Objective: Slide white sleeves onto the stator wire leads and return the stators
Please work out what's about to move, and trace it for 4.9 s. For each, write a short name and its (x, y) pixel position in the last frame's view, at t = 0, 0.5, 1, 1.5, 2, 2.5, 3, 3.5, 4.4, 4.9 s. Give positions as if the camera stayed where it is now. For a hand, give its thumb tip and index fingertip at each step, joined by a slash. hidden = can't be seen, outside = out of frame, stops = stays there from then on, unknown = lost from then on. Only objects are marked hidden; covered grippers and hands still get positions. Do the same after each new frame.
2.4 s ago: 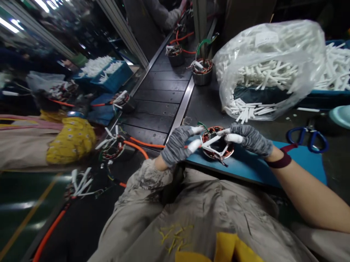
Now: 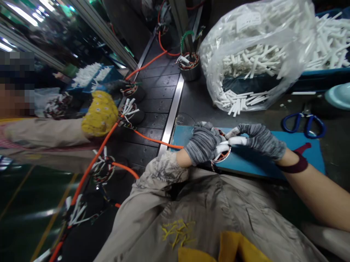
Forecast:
copper-wound stator with orange cable: (217, 146) (214, 144) (213, 136) (214, 135) stops
white insulating sleeve: hidden hidden hidden (250, 114) (244, 142) (228, 134) (240, 128) stops
white insulating sleeve: hidden hidden hidden hidden hidden hidden hidden (267, 125) (234, 145) (232, 141)
left hand: (227, 148)/(219, 143) (207, 159)/(206, 135) (212, 149)/(212, 137) (205, 143)/(211, 135) (204, 150)/(209, 140) (208, 144)/(217, 140) (214, 141)/(218, 133) (212, 144)/(221, 138) (221, 148)/(221, 141) (216, 149)/(217, 134)
right hand: (230, 140)/(227, 137) (230, 141)/(230, 135) (240, 112)/(236, 113) (255, 117)/(250, 110) (240, 144)/(240, 139) (225, 137)/(219, 140) (237, 109)/(236, 107) (266, 121)/(268, 118) (232, 148)/(227, 146) (257, 131)/(242, 142)

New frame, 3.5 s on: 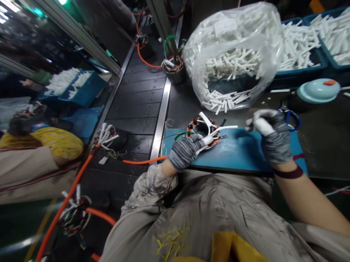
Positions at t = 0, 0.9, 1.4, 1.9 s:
copper-wound stator with orange cable: (203, 133) (202, 133) (203, 133) (195, 138)
white insulating sleeve: (228, 127) (226, 127) (227, 126) (215, 129)
white insulating sleeve: (252, 122) (224, 144) (222, 140) (214, 142)
left hand: (203, 144)/(211, 138) (212, 148)/(212, 141) (207, 149)/(207, 135) (201, 157)/(200, 143)
right hand: (250, 118)/(251, 116) (222, 147)/(217, 145) (243, 129)/(231, 140) (250, 147)/(247, 144)

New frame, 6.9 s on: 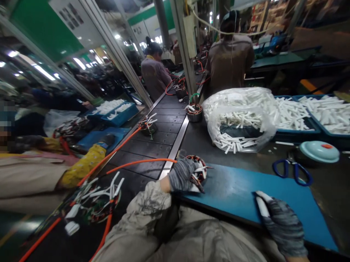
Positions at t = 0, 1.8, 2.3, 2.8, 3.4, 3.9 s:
copper-wound stator with orange cable: (194, 171) (211, 179) (211, 181) stops
left hand: (204, 191)/(206, 171) (221, 181)/(218, 171) (213, 178)/(213, 174) (207, 184)/(204, 179) (205, 182)/(203, 180) (217, 191)/(215, 175)
right hand: (261, 200)/(258, 191) (231, 179)/(222, 170) (229, 186)/(220, 177) (208, 185)/(208, 185) (208, 183)/(209, 182) (225, 185)/(223, 178)

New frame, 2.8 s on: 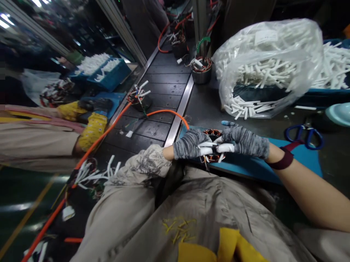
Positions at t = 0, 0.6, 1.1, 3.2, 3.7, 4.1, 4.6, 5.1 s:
copper-wound stator with orange cable: (213, 146) (211, 147) (215, 146) (219, 137) (219, 137) stops
white insulating sleeve: hidden hidden hidden hidden (237, 138) (234, 134) (241, 131) (241, 131)
left hand: (212, 148)/(209, 144) (210, 146)/(208, 145) (222, 154)/(221, 140) (214, 147)/(222, 140) (215, 148)/(222, 139) (216, 148)/(221, 140) (215, 149)/(221, 137) (217, 149)/(225, 143)
right hand: (215, 148)/(214, 149) (213, 147)/(214, 147) (233, 149)/(230, 142) unknown

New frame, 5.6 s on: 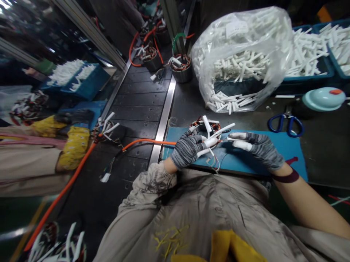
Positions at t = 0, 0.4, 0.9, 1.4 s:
white insulating sleeve: (233, 139) (228, 143) (251, 137) (232, 139)
right hand: (230, 143)/(228, 136) (228, 145)/(221, 141) (255, 135)/(253, 132) (230, 142)/(227, 137)

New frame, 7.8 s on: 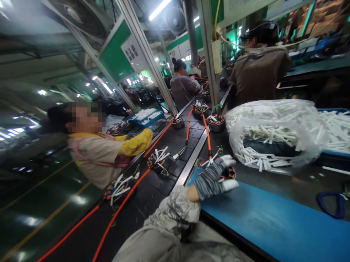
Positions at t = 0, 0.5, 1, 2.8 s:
copper-wound stator with orange cable: (224, 173) (221, 171) (221, 189) (226, 207)
left hand: (234, 181)/(233, 163) (212, 152)/(221, 150) (203, 186)/(207, 168) (220, 198)/(224, 201)

